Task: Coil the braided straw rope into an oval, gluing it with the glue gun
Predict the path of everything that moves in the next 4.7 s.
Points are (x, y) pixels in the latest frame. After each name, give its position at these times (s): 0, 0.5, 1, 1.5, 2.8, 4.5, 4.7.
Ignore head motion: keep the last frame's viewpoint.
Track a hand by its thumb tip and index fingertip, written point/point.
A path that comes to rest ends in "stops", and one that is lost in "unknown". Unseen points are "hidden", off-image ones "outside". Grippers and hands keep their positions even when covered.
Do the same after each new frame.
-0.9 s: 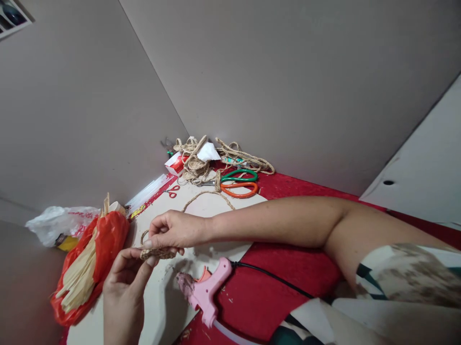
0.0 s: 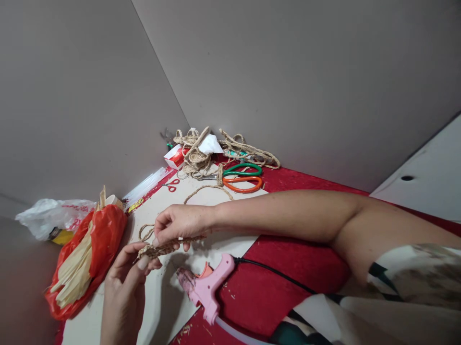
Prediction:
braided straw rope with oval coil: (153, 251) (156, 253) (150, 251) (142, 250) (153, 253) hidden (130, 289)
pink hot glue gun: (203, 288) (203, 288) (203, 288) (203, 288) (203, 288) (204, 294) (229, 250)
left hand: (147, 253)/(144, 245) (134, 250)/(135, 252) (131, 246)/(132, 249) (121, 247)/(124, 251) (113, 254)/(138, 250) unknown
right hand: (152, 248)/(159, 242) (154, 250)/(159, 245) (151, 253)/(157, 243) (158, 261)/(139, 240) (154, 263)/(140, 249) (226, 278)/(194, 264) (202, 274)/(176, 242)

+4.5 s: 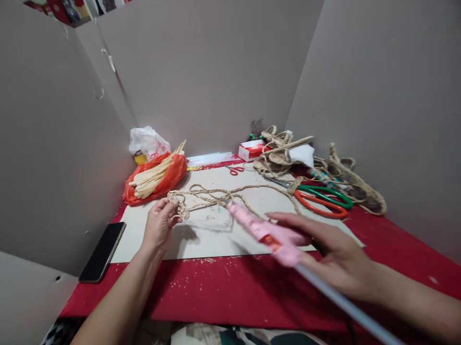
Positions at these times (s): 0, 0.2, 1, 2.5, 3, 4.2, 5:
braided straw rope with oval coil: hidden (188, 206) (211, 219) (213, 225) (213, 220) stops
pink hot glue gun: (267, 236) (333, 214) (248, 235) (244, 244) stops
right hand: (287, 241)/(268, 215) (278, 222)/(263, 192) (238, 244)/(250, 243) (239, 254)/(252, 249) (240, 252)/(253, 250) (242, 254)/(250, 249) (246, 253)/(259, 249)

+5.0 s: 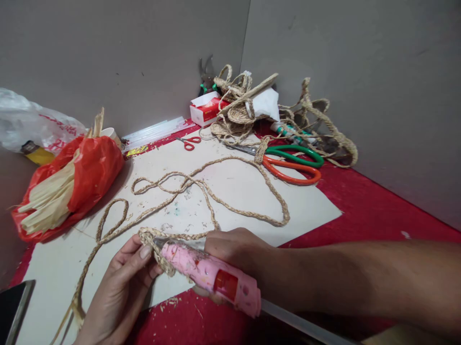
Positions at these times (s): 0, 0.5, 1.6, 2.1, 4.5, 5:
braided straw rope with oval coil: (156, 252) (152, 249) (150, 247) (150, 247) (144, 248) (144, 248)
pink hot glue gun: (210, 274) (211, 279) (213, 281) (212, 279) (223, 173) (225, 161)
left hand: (159, 246)/(152, 239) (156, 251)/(144, 241) stops
right hand: (213, 292)/(228, 282) (216, 296)/(231, 288) (212, 294)/(223, 282) (214, 296)/(226, 289) (218, 195)/(236, 183) (225, 172)/(236, 164)

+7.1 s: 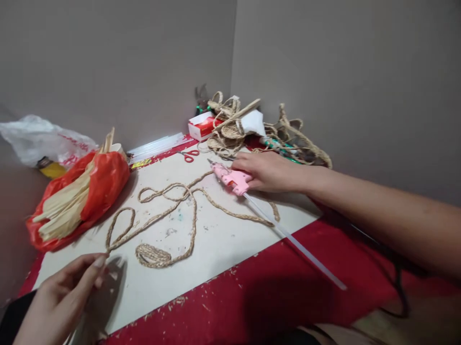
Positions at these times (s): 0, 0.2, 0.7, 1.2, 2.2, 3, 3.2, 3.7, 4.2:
braided straw rope with oval coil: (153, 255) (153, 255) (147, 259) (147, 248) (190, 249) (196, 249) (197, 249) (204, 241) (200, 247)
left hand: (111, 262)/(109, 261) (132, 262)/(131, 252) (141, 266)/(146, 255) (144, 259)/(144, 235) (185, 261)/(179, 255) (189, 258)/(172, 252) (190, 257)/(173, 253) unknown
right hand: (241, 182)/(236, 178) (246, 186)/(243, 177) (173, 287)/(169, 264) (165, 246)/(165, 241) (199, 236)/(199, 242) (200, 247)/(205, 248) (201, 246)/(207, 248) (203, 241)/(189, 248) (201, 249)/(185, 250)

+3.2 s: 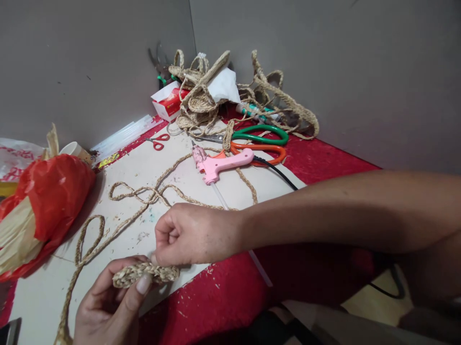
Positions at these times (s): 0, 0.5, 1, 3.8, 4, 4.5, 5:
braided straw rope with oval coil: (145, 275) (144, 273) (147, 275) hidden (83, 265) (92, 270) (114, 262)
pink hot glue gun: (213, 165) (213, 165) (213, 165) hidden (208, 168) (217, 145) (185, 242)
right hand: (156, 265)/(167, 262) (158, 259)/(142, 270) (156, 268)/(139, 272) (197, 183)/(187, 176) (223, 169)/(218, 166) (222, 157)/(209, 153) (162, 291)/(174, 270)

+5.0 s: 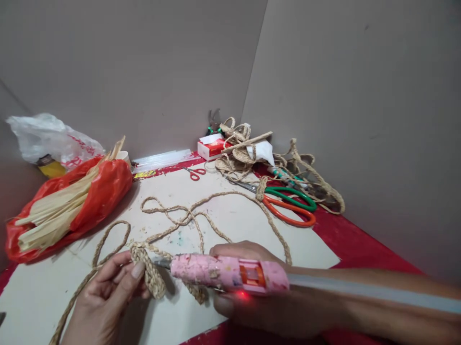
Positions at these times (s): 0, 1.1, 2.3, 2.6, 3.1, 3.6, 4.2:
braided straw rope with oval coil: (149, 270) (174, 285) (169, 280) (167, 280) (162, 275) (159, 271) (156, 266)
pink hot glue gun: (227, 273) (222, 286) (226, 293) (226, 298) (228, 305) (229, 308) (230, 311)
left hand: (143, 265)/(135, 257) (170, 279)/(161, 271) (167, 274)/(161, 267) (164, 274)/(157, 263) (160, 269)/(154, 260) (158, 266)/(151, 258) (155, 263)/(149, 257)
right hand: (217, 317)/(228, 298) (222, 316)/(237, 299) (230, 321)/(247, 306) (235, 322)/(249, 304) (238, 323)/(253, 303) (241, 321)/(257, 304) (244, 330)/(256, 306)

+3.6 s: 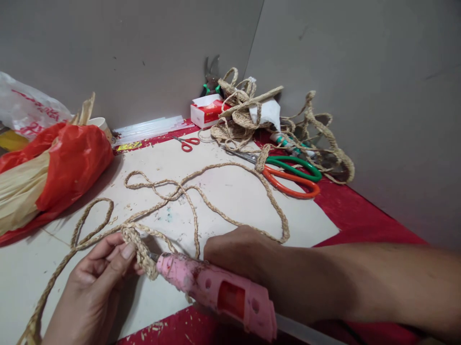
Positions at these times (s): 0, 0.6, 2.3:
pink hot glue gun: (216, 290) (217, 293) (202, 331)
right hand: (229, 303)/(248, 286) (232, 312)/(248, 288) (229, 331)/(222, 308)

